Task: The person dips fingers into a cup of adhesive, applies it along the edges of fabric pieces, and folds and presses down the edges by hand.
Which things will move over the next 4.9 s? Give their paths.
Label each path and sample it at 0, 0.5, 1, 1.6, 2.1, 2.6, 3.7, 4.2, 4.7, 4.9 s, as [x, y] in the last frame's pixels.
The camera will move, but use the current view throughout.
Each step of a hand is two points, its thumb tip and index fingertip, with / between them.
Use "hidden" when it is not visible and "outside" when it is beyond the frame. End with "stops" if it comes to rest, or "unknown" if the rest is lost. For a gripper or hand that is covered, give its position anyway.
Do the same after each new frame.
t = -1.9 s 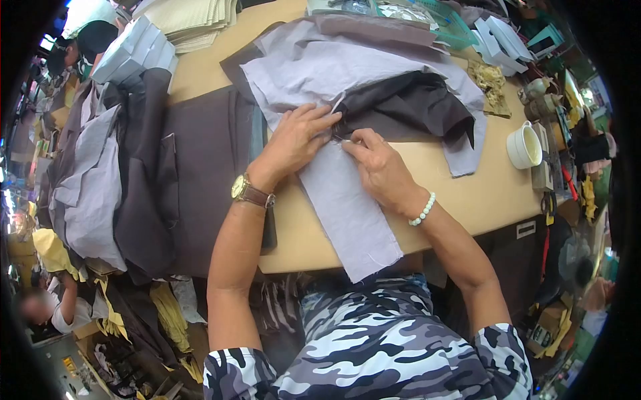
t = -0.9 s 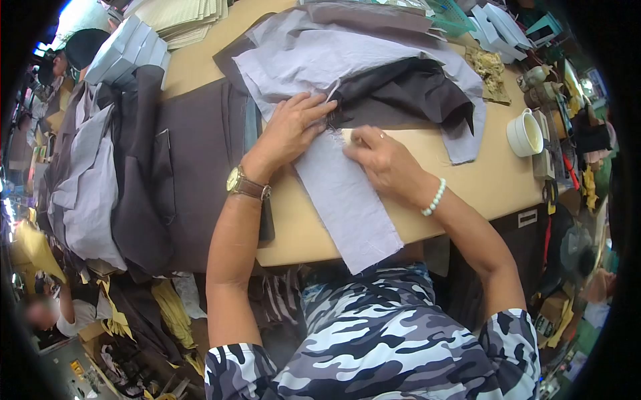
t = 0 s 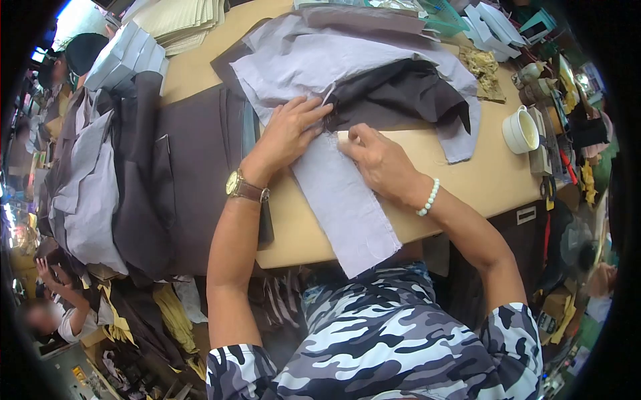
dark brown and lavender sewn fabric piece: [344, 75] [344, 75] [344, 75] [340, 83] [324, 98] [324, 98] [329, 91] [332, 78] stops
left hand: [317, 131]/[328, 106] [314, 132]/[329, 104] [283, 115]/[272, 112] [297, 134]/[288, 110] [341, 221]/[310, 150] [331, 227]/[303, 150] [326, 236]/[303, 152] [315, 221]/[302, 139] unknown
right hand: [358, 155]/[345, 147] [430, 169]/[415, 163] [539, 149]/[532, 132] [528, 151]/[517, 140] [354, 148]/[330, 154] [367, 200]/[346, 207] [378, 237]/[356, 242] [360, 219]/[340, 216] [367, 247]/[352, 236] [373, 256]/[355, 244]

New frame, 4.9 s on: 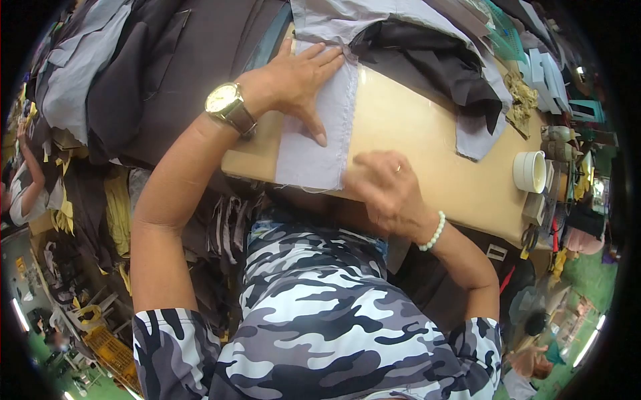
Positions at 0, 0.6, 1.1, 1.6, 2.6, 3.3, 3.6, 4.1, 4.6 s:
dark brown and lavender sewn fabric piece: [381, 27] [381, 27] [381, 27] [381, 27] [406, 35] [429, 46] [423, 48] [410, 50] [469, 27]
right hand: [363, 194]/[351, 172] [344, 192]/[347, 160] [338, 228]/[346, 193] [511, 136]/[533, 127] [501, 115]/[521, 120] [501, 137]/[524, 123] [504, 137]/[541, 124] [502, 128]/[537, 117] [558, 105]/[589, 105]

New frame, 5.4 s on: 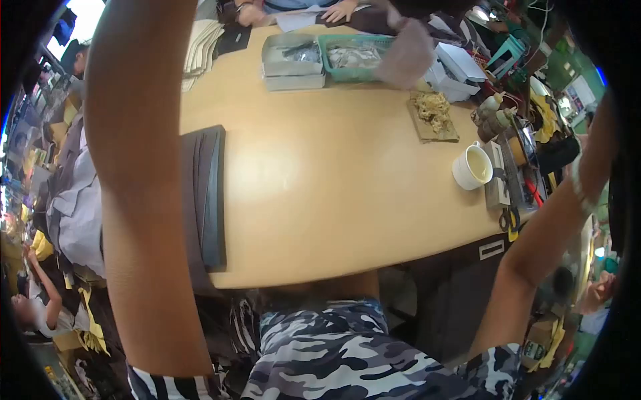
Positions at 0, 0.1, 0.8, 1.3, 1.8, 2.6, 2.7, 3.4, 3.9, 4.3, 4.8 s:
dark brown and lavender sewn fabric piece: [411, 25] [443, 13] [328, 115] [313, 117] [313, 113] [301, 117] [303, 119] [305, 124] [292, 107] [299, 125] [316, 108]
left hand: [292, 192]/[291, 160] [247, 87]/[244, 53] [245, 132]/[228, 107] [381, 245]/[361, 252] [280, 144]/[282, 127] [330, 246]/[308, 208] [339, 262]/[322, 217] [301, 255]/[308, 231] [272, 202]/[274, 175] [299, 249]/[306, 223] [264, 131]/[287, 128]

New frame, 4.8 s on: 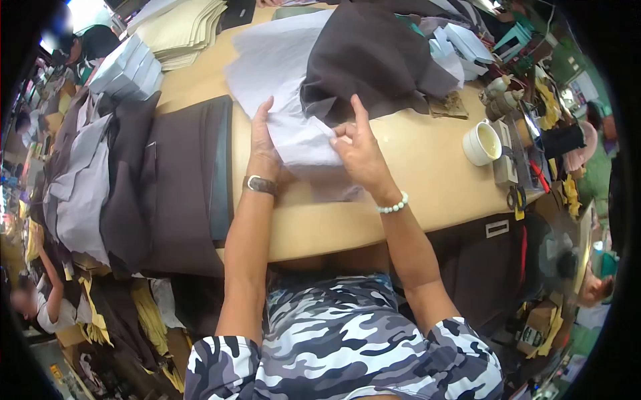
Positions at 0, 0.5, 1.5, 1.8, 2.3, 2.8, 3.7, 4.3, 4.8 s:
dark brown and lavender sewn fabric piece: [330, 75] [328, 82] [329, 79] [333, 76] [325, 81] [318, 75] stops
left hand: [275, 98]/[298, 96] [281, 107]/[258, 91] [305, 115]/[307, 102] [304, 113]/[300, 88] [294, 112]/[293, 94] [303, 126]/[305, 91] [298, 132]/[301, 98] [300, 133]/[305, 100] [294, 131]/[296, 99]
right hand: [333, 141]/[356, 100] [329, 185]/[362, 139] [474, 162]/[480, 138] [499, 164]/[494, 147] [497, 162]/[496, 160] [346, 144]/[319, 130] [326, 140]/[310, 132] stops

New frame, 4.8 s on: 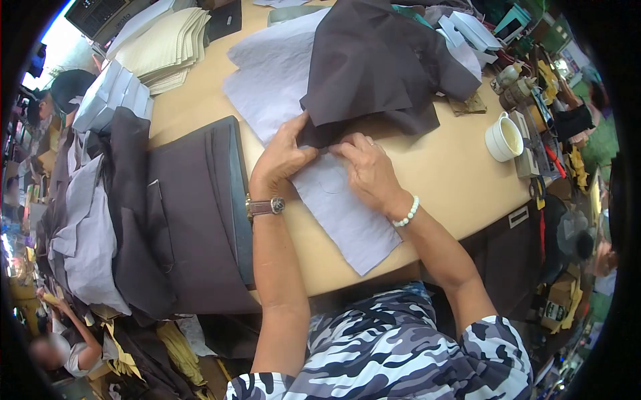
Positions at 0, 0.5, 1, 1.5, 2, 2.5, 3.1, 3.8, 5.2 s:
dark brown and lavender sewn fabric piece: [333, 88] [332, 90] [332, 91] [332, 90] [332, 88] [335, 86] [347, 92] [333, 103] [328, 106]
left hand: [314, 152]/[309, 114] [314, 153]/[316, 118] [314, 153]/[312, 116] [314, 155]/[309, 116] [313, 155]/[312, 120] [313, 149]/[297, 111] [292, 166]/[270, 162] [280, 171]/[262, 156] [282, 174]/[279, 154]
right hand: [347, 160]/[335, 153] [340, 163]/[334, 150] [342, 163]/[331, 157] [355, 177]/[343, 169] [359, 166]/[342, 158] [465, 168]/[451, 157] [515, 143]/[521, 139] [360, 174]/[338, 177] [337, 177]/[319, 176]

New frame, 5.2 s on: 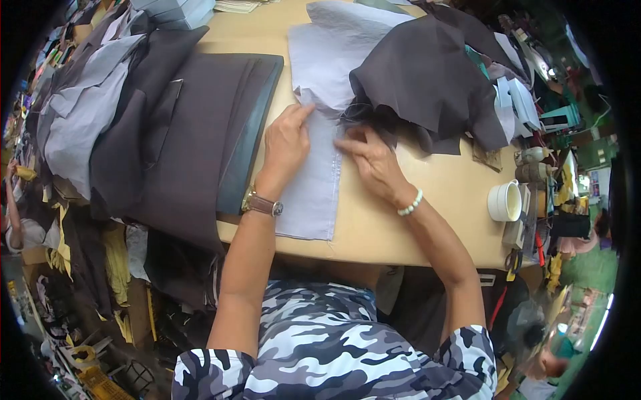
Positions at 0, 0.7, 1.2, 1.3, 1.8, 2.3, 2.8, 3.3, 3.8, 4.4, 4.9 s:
dark brown and lavender sewn fabric piece: [379, 88] [375, 87] [376, 88] [378, 88] [400, 87] [372, 92] [359, 92] [341, 101] [344, 104] [349, 102] [336, 105]
left hand: [307, 125]/[314, 106] [305, 123]/[311, 107] [304, 123]/[310, 108] [305, 121]/[311, 106] [310, 120]/[321, 89] [227, 36]/outside [392, 171]/[402, 145] [364, 107]/[369, 85] [386, 142]/[384, 129] [397, 161]/[402, 144] [417, 118]/[399, 93]
right hand: [354, 153]/[339, 144] [351, 204]/[332, 193] [346, 246]/[333, 226] [346, 258]/[330, 242] [458, 157]/[478, 133] [477, 174]/[509, 163] [420, 194]/[447, 159] [428, 208]/[461, 183] [401, 256]/[429, 221] [504, 205]/[518, 206] [517, 229]/[518, 219]

